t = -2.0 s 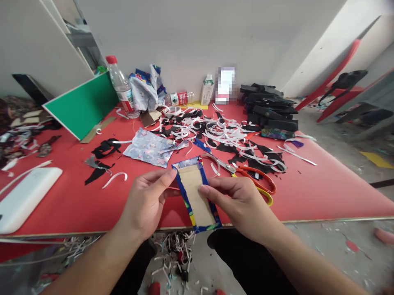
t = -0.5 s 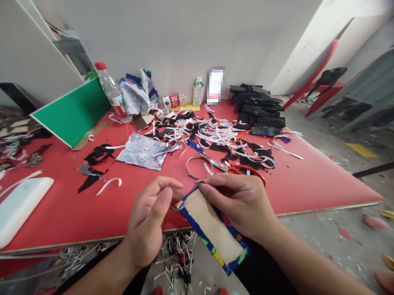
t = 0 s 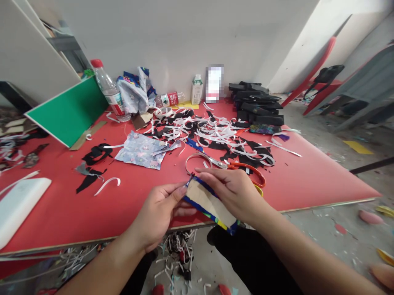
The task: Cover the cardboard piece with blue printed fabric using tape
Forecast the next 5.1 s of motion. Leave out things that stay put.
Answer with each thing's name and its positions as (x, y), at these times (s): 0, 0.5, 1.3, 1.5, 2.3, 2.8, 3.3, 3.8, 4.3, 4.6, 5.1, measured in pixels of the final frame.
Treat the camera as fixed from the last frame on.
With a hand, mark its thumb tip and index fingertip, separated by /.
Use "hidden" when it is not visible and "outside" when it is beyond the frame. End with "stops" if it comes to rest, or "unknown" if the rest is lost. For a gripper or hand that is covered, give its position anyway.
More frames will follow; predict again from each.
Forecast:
cardboard piece wrapped in blue printed fabric: (211, 204) (207, 208) (207, 210) (209, 213) (200, 213) (197, 207) (194, 198) (196, 193) (198, 200) (194, 201) (194, 197)
left hand: (192, 185)/(199, 188) (179, 188)/(184, 186) (185, 194)/(192, 187) (189, 202)/(190, 193) (184, 188)/(180, 207) (178, 186)/(179, 208) (176, 183)/(184, 202) (176, 186)/(176, 210) (179, 193)/(182, 209) (176, 188)/(177, 205) (181, 181)/(179, 203)
right hand: (200, 173)/(195, 179) (194, 184)/(195, 202) (203, 193)/(194, 200) (201, 197)/(192, 200) (194, 198)/(190, 203) (190, 189)/(188, 199) (193, 183)/(185, 188) (197, 178)/(188, 181) (201, 191)/(191, 185) (195, 189)/(184, 185) (194, 183)/(185, 181)

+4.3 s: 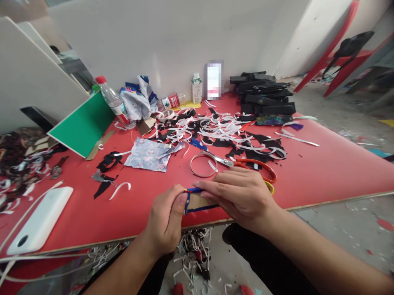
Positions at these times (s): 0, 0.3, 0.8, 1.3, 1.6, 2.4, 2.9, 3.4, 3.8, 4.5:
cardboard piece wrapped in blue printed fabric: (203, 201) (199, 201) (199, 197) (194, 194) (197, 192) (200, 175) (189, 159) (202, 189) (197, 187) (189, 175)
left hand: (184, 195)/(188, 210) (181, 190)/(183, 206) (185, 182)/(186, 204) (179, 181)/(182, 203) (182, 184)/(189, 201) (196, 192)/(193, 215) (188, 182)/(188, 205) (202, 189)/(209, 203) (199, 183)/(196, 185) (192, 184)/(192, 175)
right hand: (204, 192)/(195, 186) (198, 191)/(189, 186) (197, 185)/(190, 182) (196, 180)/(187, 179) (199, 178)/(191, 178) (197, 176)/(197, 187) (198, 177)/(207, 210) (206, 174)/(206, 171) (194, 189)/(193, 179) (193, 189)/(185, 176)

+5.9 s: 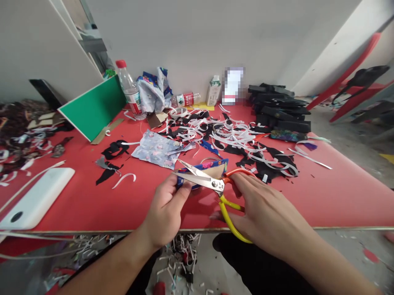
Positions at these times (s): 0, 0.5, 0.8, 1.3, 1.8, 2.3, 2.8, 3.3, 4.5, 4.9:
cardboard piece wrapped in blue printed fabric: (206, 173) (201, 179) (200, 180) (198, 178) (197, 171) (192, 166) (192, 167) (174, 163) (167, 161) (174, 163)
scissors with red and yellow handles: (222, 188) (220, 192) (219, 191) (222, 183) (218, 192) (218, 192) (231, 176) (229, 182) (230, 184) (233, 189)
left hand: (192, 180)/(199, 177) (194, 179)/(202, 175) (194, 179)/(203, 174) (188, 174)/(200, 172) (187, 179)/(197, 183) (185, 181)/(193, 179) (185, 171)/(191, 164) (191, 173)/(183, 170) (178, 170)/(174, 170) (180, 171)/(182, 164)
right hand: (224, 200)/(229, 193) (219, 203)/(231, 198) (218, 203)/(231, 201) (219, 193)/(228, 189) (217, 198)/(225, 188) (227, 193)/(228, 191) (215, 180)/(231, 192) (215, 193)/(233, 194) (229, 191)/(240, 191) (236, 191)/(240, 188)

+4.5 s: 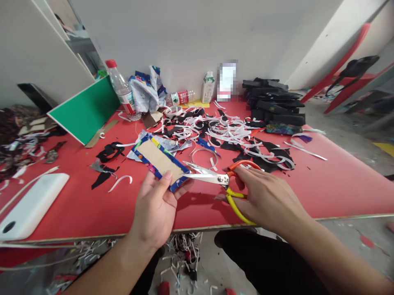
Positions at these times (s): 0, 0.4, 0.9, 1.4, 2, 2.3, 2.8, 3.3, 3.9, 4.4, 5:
cardboard piece wrapped in blue printed fabric: (161, 161) (169, 163) (164, 168) (163, 166) (161, 165) (161, 166) (192, 181) (206, 199) (192, 193) (183, 189) (181, 191)
scissors with red and yellow handles: (227, 181) (231, 186) (223, 188) (223, 185) (226, 187) (224, 185) (238, 161) (247, 160) stops
left hand: (174, 170)/(169, 170) (176, 172)/(178, 164) (175, 173)/(171, 168) (173, 171)/(169, 171) (175, 171)/(171, 168) (174, 173)/(170, 169) (190, 177)/(197, 187) (202, 185)/(189, 207) (209, 219)/(190, 171) (177, 204)/(174, 183) (182, 246)/(174, 192)
right hand: (227, 189)/(237, 188) (234, 188)/(238, 185) (232, 192)/(236, 187) (230, 191)/(237, 189) (229, 191)/(238, 188) (232, 191)/(237, 188) (246, 164)/(247, 163) (214, 170)/(222, 192) (194, 201)/(190, 175) (196, 198)/(192, 181) (183, 204)/(181, 186)

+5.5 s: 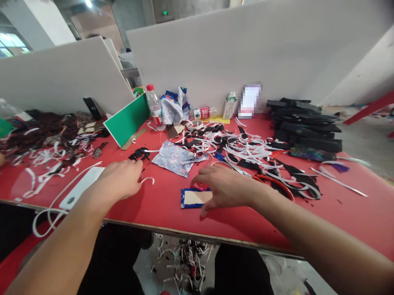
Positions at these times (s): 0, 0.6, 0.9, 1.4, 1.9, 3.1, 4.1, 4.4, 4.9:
thin, nearly empty tape ring: (218, 171) (216, 170) (209, 166) (203, 158) (209, 149) (216, 150) hidden hidden hidden
white tape roll: hidden hidden hidden hidden hidden (198, 133) (205, 163) (202, 166) (206, 167)
left hand: (143, 176)/(143, 173) (145, 168)/(152, 162) (176, 171)/(176, 166) (186, 169)/(187, 165) (196, 129)/(195, 123) (198, 135)/(196, 131) (196, 168)/(200, 163) (196, 169)/(200, 165) (196, 171)/(201, 168)
right hand: (198, 211)/(193, 187) (209, 170)/(210, 170) (213, 170)/(216, 172) (209, 161)/(209, 164) (216, 150)/(207, 145) (219, 152)/(216, 147) (213, 163)/(210, 156) (210, 167)/(206, 162) (230, 152)/(222, 160)

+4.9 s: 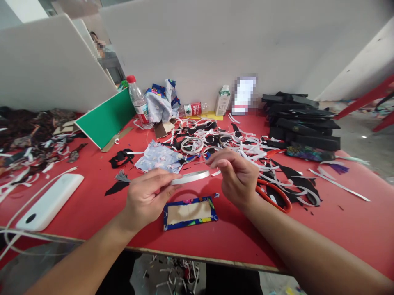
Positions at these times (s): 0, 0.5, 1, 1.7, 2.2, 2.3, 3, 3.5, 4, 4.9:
cardboard piece wrapped in blue printed fabric: (190, 212) (190, 212) (190, 212) (190, 212) (190, 212) (190, 212) (190, 212) (192, 212) (176, 186) (189, 181)
white tape roll: (190, 177) (185, 177) (185, 172) (187, 176) (178, 171) (176, 170) (173, 172) (199, 153) (205, 171) (197, 195)
left hand: (179, 182)/(185, 178) (182, 181)/(184, 176) (171, 179)/(177, 171) (174, 182)/(183, 175) (193, 186)/(194, 183) (193, 185)/(193, 182) (192, 183)/(188, 185) (190, 216)/(179, 193) (172, 196)/(167, 186) (188, 181)/(200, 178)
right hand: (219, 159)/(210, 168) (197, 174)/(192, 170) (201, 169)/(193, 163) (194, 178)/(186, 165) (189, 181)/(187, 174) (188, 180)/(187, 175) (185, 183)/(186, 170) (204, 157)/(202, 145) (206, 161)/(208, 141) (188, 179)/(190, 155)

